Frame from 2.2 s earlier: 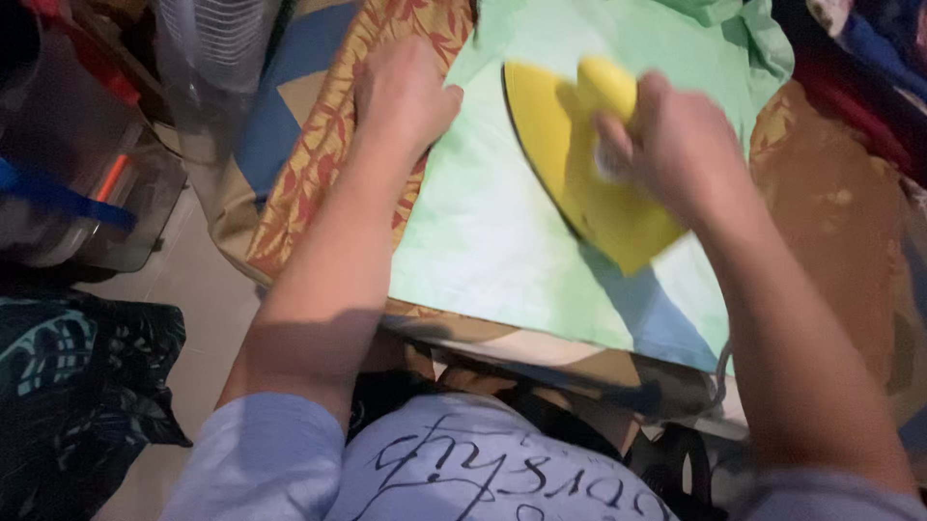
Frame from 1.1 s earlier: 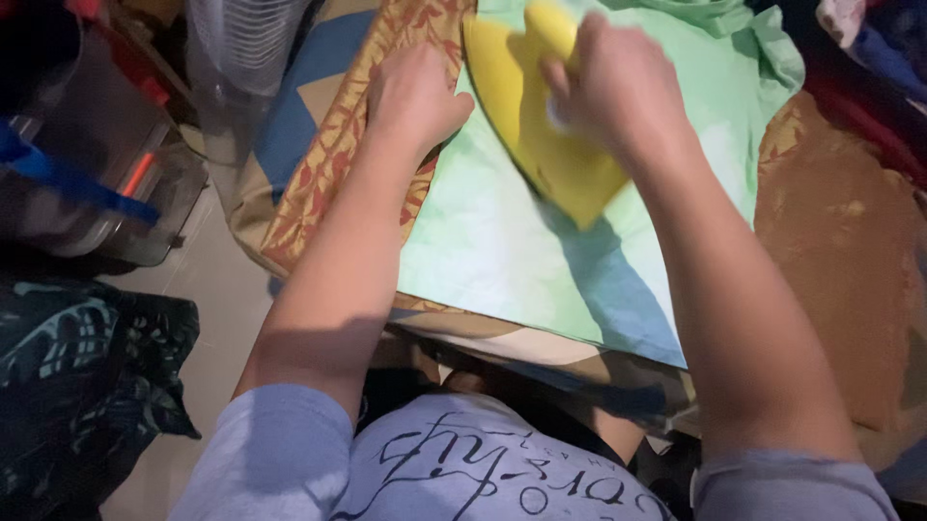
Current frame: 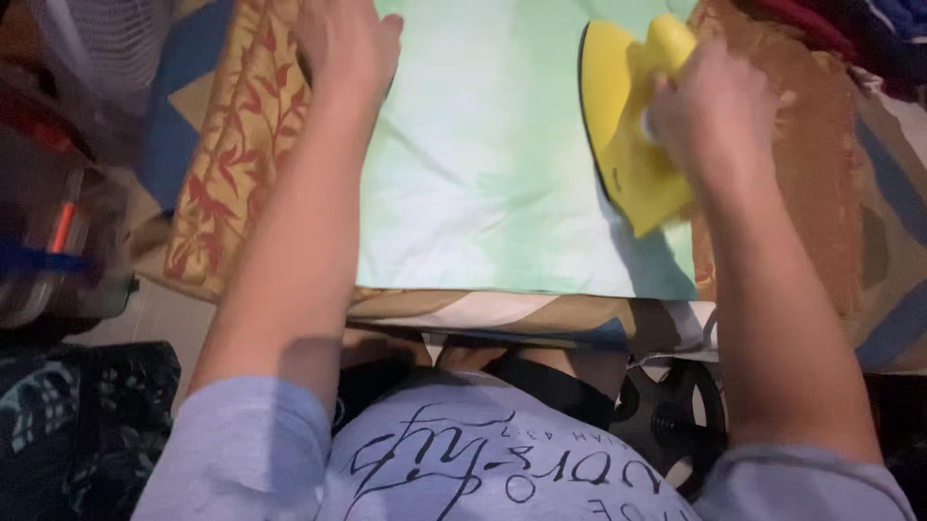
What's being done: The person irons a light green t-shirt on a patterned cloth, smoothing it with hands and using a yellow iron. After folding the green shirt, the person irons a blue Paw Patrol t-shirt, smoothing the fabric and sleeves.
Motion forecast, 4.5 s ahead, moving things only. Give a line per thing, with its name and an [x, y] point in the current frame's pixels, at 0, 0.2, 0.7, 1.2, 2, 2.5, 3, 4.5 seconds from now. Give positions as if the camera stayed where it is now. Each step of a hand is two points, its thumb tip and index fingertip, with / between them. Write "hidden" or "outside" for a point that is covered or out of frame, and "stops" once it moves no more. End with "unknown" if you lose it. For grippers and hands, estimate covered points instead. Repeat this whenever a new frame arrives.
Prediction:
yellow iron: [645, 123] [669, 180] [692, 141] [690, 98] [673, 92] [576, 93] [556, 70] [410, 238]
right hand: [655, 91]/[700, 81] [677, 139]/[722, 131] [707, 101]/[745, 103] [700, 49]/[740, 56] [679, 54]/[721, 51] [569, 47]/[618, 39] [542, 38]/[577, 36] [397, 224]/[428, 185]

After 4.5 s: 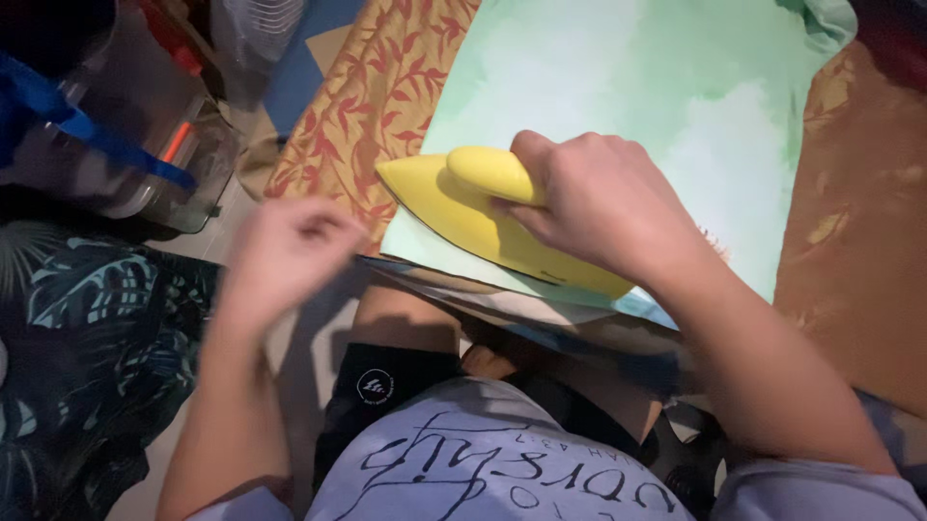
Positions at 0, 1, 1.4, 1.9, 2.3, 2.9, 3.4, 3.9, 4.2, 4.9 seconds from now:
yellow iron: [507, 220] [639, 147] [651, 290] [746, 109] [709, 227] [706, 269] [719, 261] [718, 230] [733, 199] [777, 227]
light green t-shirt: [623, 101] [623, 101] [623, 101] [623, 101] [623, 101] [666, 107] [650, 110] [709, 97] stops
left hand: [360, 226]/[353, 229] [486, 164]/[465, 96] [452, 169]/[415, 98] [504, 223]/[510, 163] [540, 299]/[557, 271] [539, 268]/[537, 257] [577, 211]/[550, 200] [596, 143]/[597, 88] [618, 141]/[618, 101] [658, 164]/[661, 104]
right hand: [497, 203]/[536, 169] [637, 107]/[689, 81] [657, 272]/[702, 248] [773, 87]/[810, 35] [737, 217]/[765, 192] [719, 253]/[756, 228] [720, 217]/[739, 233] [732, 175]/[761, 197] [768, 150]/[793, 163] [816, 167]/[842, 193]

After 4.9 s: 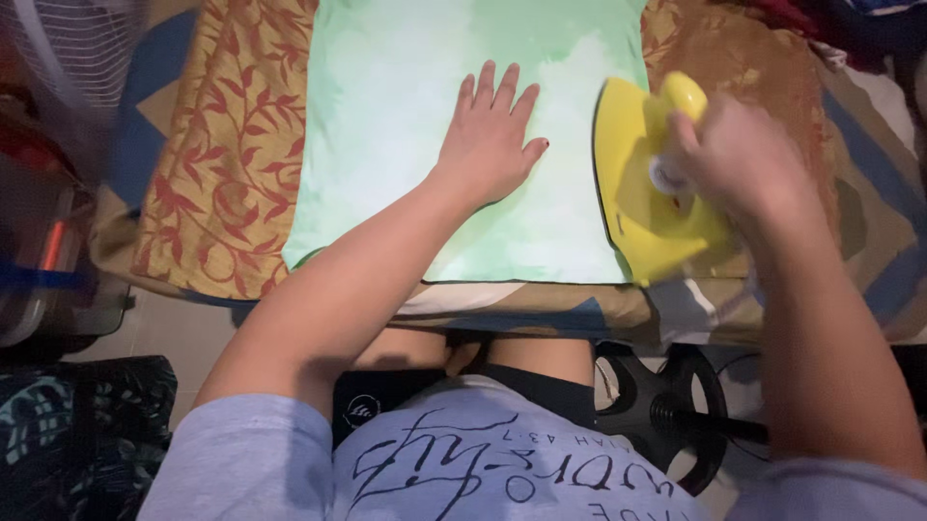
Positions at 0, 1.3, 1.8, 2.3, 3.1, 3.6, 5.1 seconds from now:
yellow iron: [659, 177] [649, 133] [609, 162] [483, 95] [786, 122] [840, 47] [849, 56]
light green t-shirt: [471, 87] [471, 87] [471, 87] [471, 87] [471, 87] [471, 87] [552, 64]
left hand: [541, 142]/[530, 84] [528, 202]/[526, 133] [364, 89]/[309, 48] [354, 55]/[331, 52] [346, 70]/[319, 56] [344, 75]/[311, 59] [547, 181]/[523, 96]
right hand: [675, 116]/[705, 133] [667, 82]/[686, 89] [609, 107]/[635, 104] [465, 19]/[506, 31] [825, 63]/[849, 73] [806, 91]/[884, 74] [563, 98]/[533, 84]

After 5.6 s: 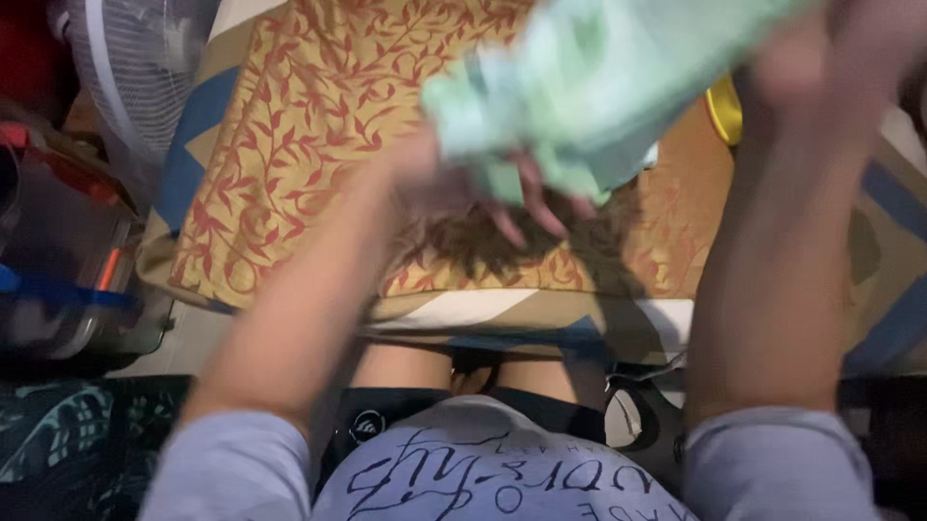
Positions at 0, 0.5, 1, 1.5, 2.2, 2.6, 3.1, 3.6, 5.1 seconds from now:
yellow iron: [724, 110] [724, 110] [724, 110] [724, 110] [724, 110] [724, 110] [724, 110] [724, 110] [597, 45]
light green t-shirt: [608, 80] [593, 33] [530, 158] [530, 180] [507, 192] [509, 187] [492, 179] [485, 187] [485, 187]
left hand: [515, 139]/[537, 175] [388, 117]/[392, 96] [434, 177]/[400, 161] [385, 213]/[374, 181] [371, 40]/[342, 22] [337, 34]/[300, 21] [302, 69]/[299, 31] [304, 133]/[243, 54] [269, 133]/[250, 148]

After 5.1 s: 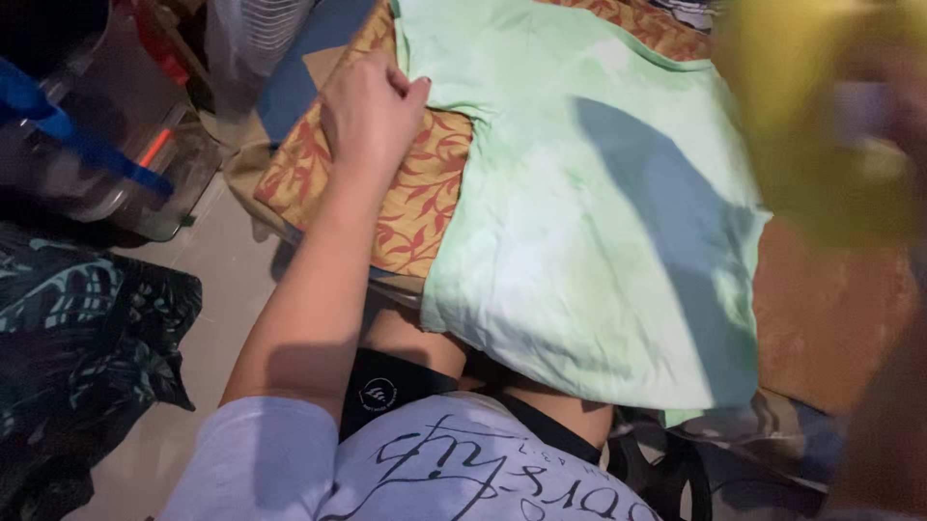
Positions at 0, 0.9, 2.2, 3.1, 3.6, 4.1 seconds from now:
yellow iron: [833, 116] [521, 49] [486, 53] [473, 32] [549, 64] [610, 94]
left hand: [423, 80]/[399, 88] [435, 95]/[402, 107] [435, 114]/[411, 114] [368, 54]/[362, 76] [392, 54]/[382, 73] [524, 15]/outside
right hand: [779, 113]/[835, 87] [514, 18]/outside [458, 25]/outside [448, 7]/outside [531, 33]/outside [595, 45]/[646, 14]

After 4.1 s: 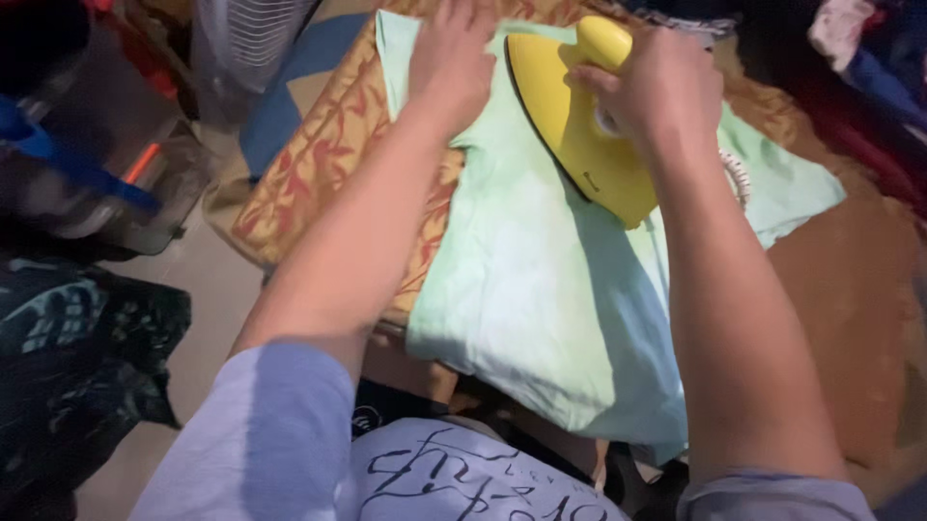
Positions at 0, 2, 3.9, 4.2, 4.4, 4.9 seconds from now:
yellow iron: [594, 127] [647, 195] [602, 221] [664, 189] [676, 151] [672, 151]
right hand: [577, 76]/[628, 45] [626, 179]/[656, 146] [583, 199]/[645, 192] [647, 154]/[712, 150] [669, 110]/[729, 103] [664, 113]/[720, 117]

